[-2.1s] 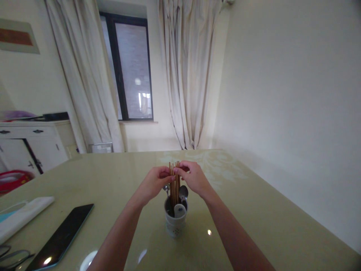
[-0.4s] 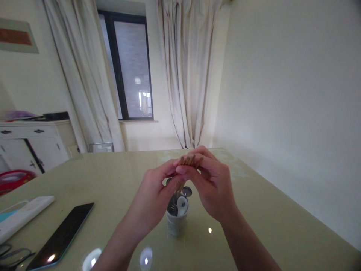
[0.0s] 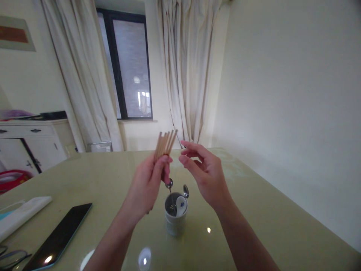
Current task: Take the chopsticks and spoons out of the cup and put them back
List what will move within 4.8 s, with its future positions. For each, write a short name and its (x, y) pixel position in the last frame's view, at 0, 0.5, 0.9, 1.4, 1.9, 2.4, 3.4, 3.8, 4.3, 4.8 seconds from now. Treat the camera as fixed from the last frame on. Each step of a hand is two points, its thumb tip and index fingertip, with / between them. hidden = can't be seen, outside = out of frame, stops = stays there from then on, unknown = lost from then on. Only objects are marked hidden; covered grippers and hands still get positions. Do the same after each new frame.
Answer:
bunch of wooden chopsticks: (161, 156) (146, 206) (151, 209) (156, 210) (152, 209) stops
metal spoon: (170, 189) (171, 187) (173, 185) (177, 179) (179, 176) (180, 162) (157, 191) stops
metal spoon: (186, 193) (186, 193) (186, 193) (186, 193) (186, 193) (186, 193) (182, 173) (161, 165) (149, 190) hidden
white ceramic spoon: (180, 205) (180, 205) (180, 205) (180, 205) (180, 205) (180, 205) (180, 205) (180, 205) (178, 203) (176, 162)
left hand: (166, 155)/(170, 163) (161, 186)/(157, 192) (159, 189)/(155, 194) (170, 196)/(159, 185) (163, 196)/(161, 190) (183, 163)/(185, 168) (161, 166)/(162, 168) (163, 165)/(162, 173) (147, 188)/(148, 189) (180, 164)/(180, 172)
right hand: (180, 155)/(180, 144) (169, 183)/(168, 185) (172, 179)/(171, 182) (178, 165)/(177, 169) (181, 160)/(180, 164) (183, 153)/(181, 156) (184, 163)/(183, 166) (178, 170)/(179, 164) (185, 196)/(181, 197) (183, 160)/(178, 155)

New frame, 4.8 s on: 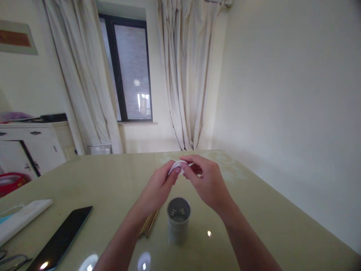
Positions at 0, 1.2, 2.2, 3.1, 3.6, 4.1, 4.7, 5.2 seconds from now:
grey utensil cup: (179, 221) (179, 205) (180, 206) (180, 213) (178, 219) (180, 224) stops
white ceramic spoon: (178, 166) (133, 202) (150, 204) stops
left hand: (181, 167)/(181, 175) (160, 202)/(157, 188) (162, 205)/(167, 197) (165, 203)/(170, 201) (161, 206)/(162, 208) (162, 197)/(163, 200) (159, 193)/(162, 187) (160, 204)/(161, 206)
right hand: (183, 162)/(179, 157) (173, 222)/(180, 195) (174, 215)/(183, 190) (175, 218)/(182, 191) (174, 226)/(177, 201) (199, 202)/(182, 196) (188, 158)/(185, 162) (174, 175)/(178, 180)

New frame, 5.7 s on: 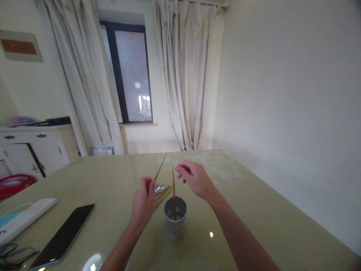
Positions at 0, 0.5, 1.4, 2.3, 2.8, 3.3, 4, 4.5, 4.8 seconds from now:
left hand: (155, 181)/(155, 185) (165, 183)/(164, 187) (169, 174)/(167, 176) (158, 204)/(160, 202) (157, 205)/(159, 201) (160, 200)/(158, 201) (169, 174)/(168, 180) (157, 203)/(158, 200) (158, 203)/(160, 201)
right hand: (176, 167)/(176, 173) (185, 162)/(187, 168) (178, 161)/(177, 164) (181, 169)/(182, 173) (178, 174)/(178, 182) (179, 172)/(178, 182) (188, 153)/(185, 158) (179, 178)/(180, 186) (178, 180)/(180, 189)

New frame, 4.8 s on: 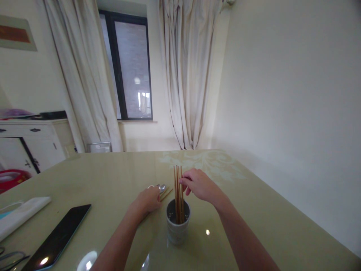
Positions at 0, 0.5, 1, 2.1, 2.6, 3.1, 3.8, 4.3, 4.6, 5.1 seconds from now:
metal spoon: (163, 188) (163, 188) (163, 188) (163, 188) (163, 188) (162, 189) (184, 172) (185, 184) (186, 190) (185, 189)
metal spoon: (146, 205) (146, 205) (146, 205) (146, 205) (146, 205) (146, 205) (146, 205) (154, 192) (157, 194) (156, 191)
left hand: (157, 204)/(160, 202) (158, 189)/(159, 188) (173, 171)/(173, 179) (173, 171)/(173, 173) (158, 191)/(158, 192) (155, 193)/(156, 194) (175, 170)/(176, 179) (151, 197)/(150, 195) stops
right hand: (180, 181)/(182, 191) (186, 166)/(186, 177) (191, 156)/(189, 160) (182, 161)/(180, 164) (191, 168)/(192, 178) (187, 174)/(194, 187) (187, 163)/(186, 171) (189, 183)/(193, 195) (188, 185)/(197, 194) (186, 177)/(193, 183)

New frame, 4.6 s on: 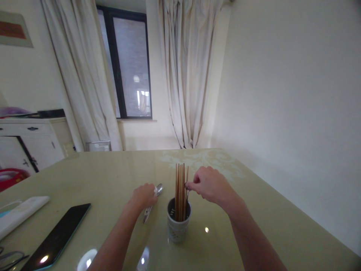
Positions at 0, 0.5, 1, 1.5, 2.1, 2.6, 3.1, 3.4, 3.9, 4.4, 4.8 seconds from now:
metal spoon: (157, 193) (156, 190) (157, 170) (175, 178) (180, 180) (174, 190) (177, 197) stops
white ceramic spoon: (147, 213) (147, 213) (147, 213) (147, 213) (147, 213) (147, 213) (152, 201) (154, 191) (187, 184) (184, 210) (181, 210)
left hand: (152, 196)/(151, 195) (152, 193)/(152, 193) (161, 173)/(160, 180) (183, 184)/(178, 188) (170, 181)/(174, 188) (157, 184)/(159, 184) (151, 192)/(153, 191) (160, 174)/(159, 175) (174, 167)/(173, 166) (181, 180)/(179, 175) (164, 178)/(166, 178)
right hand: (188, 183)/(197, 192) (187, 176)/(194, 181) (179, 167)/(181, 170) (180, 169)/(178, 167) (182, 167)/(178, 168) (174, 181)/(171, 184) (179, 171)/(175, 174) (174, 170)/(175, 168) (190, 172)/(188, 174) (193, 192)/(192, 195) (171, 232)/(183, 189)

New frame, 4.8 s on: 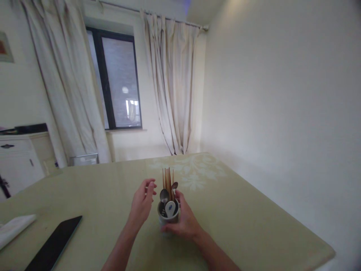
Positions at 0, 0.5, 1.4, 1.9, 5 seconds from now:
grey utensil cup: (169, 218) (201, 195) (210, 191) stops
bunch of wooden chopsticks: (168, 186) (200, 168) (212, 166) stops
metal spoon: (174, 188) (203, 170) (216, 170) stops
metal spoon: (164, 198) (195, 176) (207, 172) stops
white ceramic spoon: (170, 209) (200, 185) (211, 182) (211, 182) hidden
left hand: (154, 182)/(156, 183) (153, 199)/(151, 211) (151, 203)/(154, 209) (163, 219)/(165, 219) (196, 228)/(195, 225)
right hand: (162, 229)/(172, 190) (196, 191)/(202, 180) (149, 233)/(149, 205) (148, 233)/(149, 214) (212, 177)/(217, 173)

